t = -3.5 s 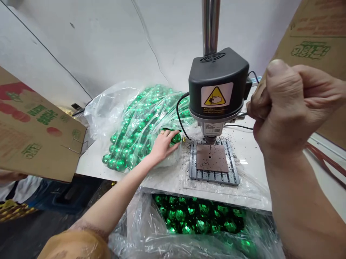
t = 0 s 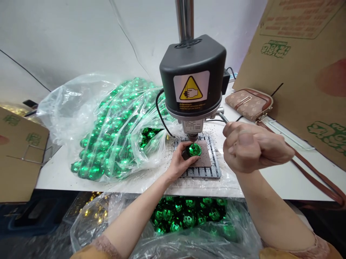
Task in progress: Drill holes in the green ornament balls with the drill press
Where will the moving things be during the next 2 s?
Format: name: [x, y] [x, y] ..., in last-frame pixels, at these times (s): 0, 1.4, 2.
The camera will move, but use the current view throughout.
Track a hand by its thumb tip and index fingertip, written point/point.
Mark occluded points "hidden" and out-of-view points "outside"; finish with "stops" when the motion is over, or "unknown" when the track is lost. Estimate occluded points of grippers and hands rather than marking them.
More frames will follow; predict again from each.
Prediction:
drill press feed lever: [224, 119] [223, 109] [224, 111]
left hand: [199, 156]/[193, 145] [161, 127]/[159, 123] [162, 141]/[167, 138]
right hand: [232, 134]/[250, 155] [246, 58]/[242, 104] [248, 56]/[240, 103]

